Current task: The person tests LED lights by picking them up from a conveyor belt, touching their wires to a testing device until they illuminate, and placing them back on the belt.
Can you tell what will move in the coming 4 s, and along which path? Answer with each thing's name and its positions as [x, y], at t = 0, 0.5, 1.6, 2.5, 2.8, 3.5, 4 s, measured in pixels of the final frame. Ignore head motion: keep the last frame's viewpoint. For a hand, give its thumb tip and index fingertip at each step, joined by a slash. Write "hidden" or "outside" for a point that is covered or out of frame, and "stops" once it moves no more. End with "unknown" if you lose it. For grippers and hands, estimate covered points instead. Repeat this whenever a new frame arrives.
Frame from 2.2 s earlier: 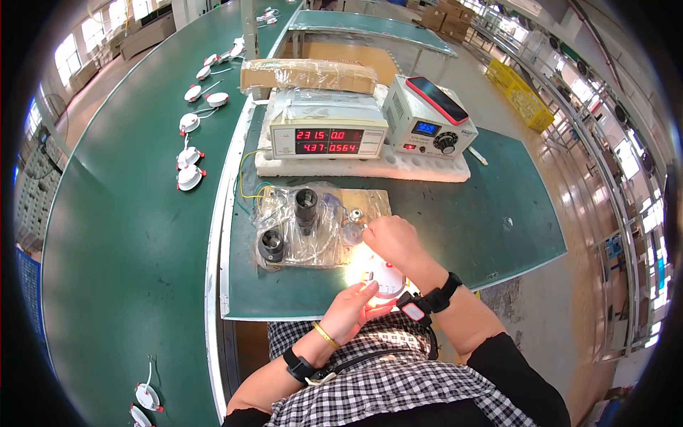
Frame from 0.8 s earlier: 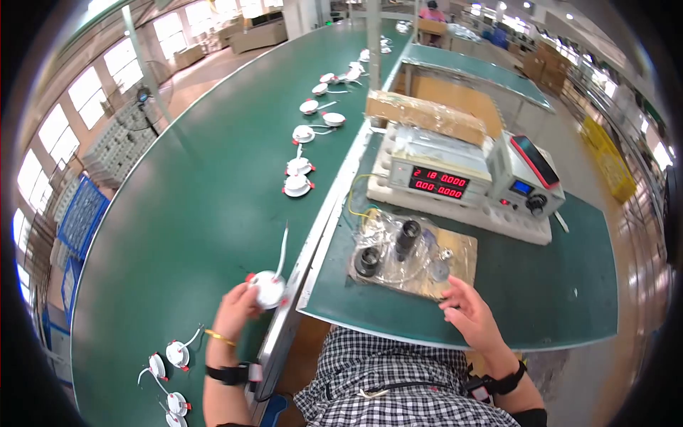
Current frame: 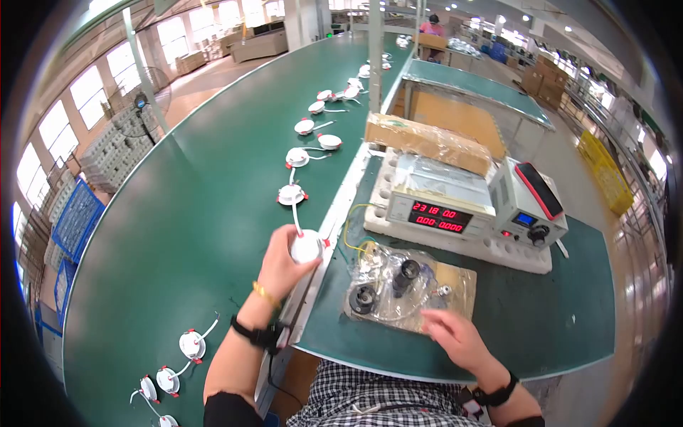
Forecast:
white round LED downlight with red clips: [306, 248] [431, 362] [452, 346] [445, 340] stops
left hand: [319, 262]/[298, 234] [427, 380]/[429, 339] [446, 359]/[443, 337] [439, 340]/[450, 343] [441, 344]/[449, 345] [444, 350]/[450, 346] [443, 349]/[450, 346]
right hand: [432, 329]/[425, 313] [443, 333]/[441, 325] [489, 315]/[480, 313] [457, 307]/[463, 308] stops

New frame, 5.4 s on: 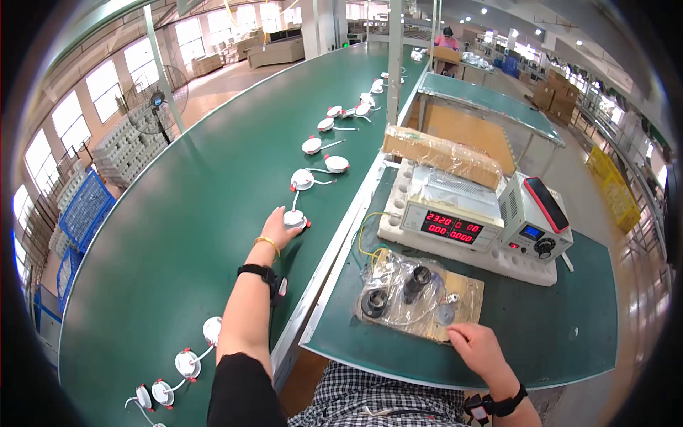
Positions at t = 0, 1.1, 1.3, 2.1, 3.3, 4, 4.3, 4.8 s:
white round LED downlight with red clips: [293, 221] [465, 376] [463, 378] [462, 357] [443, 357] [443, 357] [445, 354] [446, 360]
left hand: [298, 231]/[283, 209] [453, 367]/[469, 325] [452, 352]/[475, 320] [452, 369]/[453, 348] [441, 355]/[452, 358] [447, 363]/[453, 356] [446, 363]/[452, 358] [443, 352]/[454, 357]
right hand: [453, 334]/[452, 329] [469, 340]/[466, 332] [469, 341]/[466, 334] [496, 326]/[487, 321] [461, 318]/[464, 322] stops

